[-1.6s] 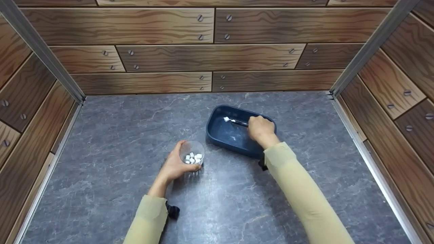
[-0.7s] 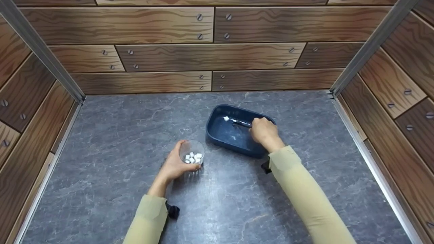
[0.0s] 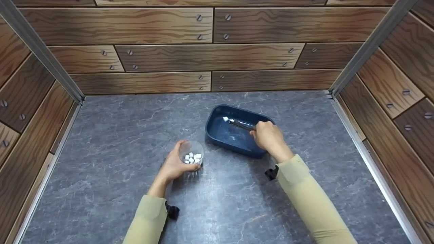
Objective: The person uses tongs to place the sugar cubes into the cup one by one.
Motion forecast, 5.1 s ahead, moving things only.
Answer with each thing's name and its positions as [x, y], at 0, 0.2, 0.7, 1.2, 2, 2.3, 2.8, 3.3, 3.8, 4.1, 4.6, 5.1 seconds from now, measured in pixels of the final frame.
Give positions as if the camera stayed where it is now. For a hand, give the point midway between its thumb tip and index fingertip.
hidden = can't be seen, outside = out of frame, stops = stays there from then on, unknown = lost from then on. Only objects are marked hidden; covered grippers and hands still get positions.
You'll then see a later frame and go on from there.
metal tongs: [246, 127] [245, 128] [238, 132] [221, 145] [228, 137] [234, 133] [239, 126] [240, 120] stops
white sugar cube: [232, 121] [229, 121] [219, 124] [198, 138] hidden hidden hidden hidden hidden hidden hidden hidden
right hand: [258, 137] [256, 138] [250, 142] [236, 156] [240, 143] [245, 140] [250, 133] [251, 127] [252, 129] [251, 130] stops

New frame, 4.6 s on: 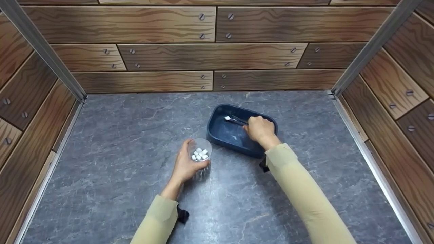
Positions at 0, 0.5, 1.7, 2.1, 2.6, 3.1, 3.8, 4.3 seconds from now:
metal tongs: [242, 122] [241, 122] [242, 121] [241, 121] [243, 122] [242, 124] [236, 132] [227, 142]
white sugar cube: [227, 118] [227, 118] [229, 117] [228, 115] [228, 115] [225, 115] [217, 121] [205, 132]
right hand: [252, 131] [251, 131] [252, 129] [252, 129] [254, 132] [252, 132] [249, 141] [242, 150]

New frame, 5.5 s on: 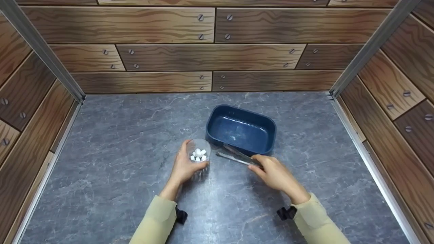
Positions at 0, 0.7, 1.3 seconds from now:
metal tongs: [239, 157] [238, 170] [240, 170]
right hand: [254, 165] [252, 175] [254, 174]

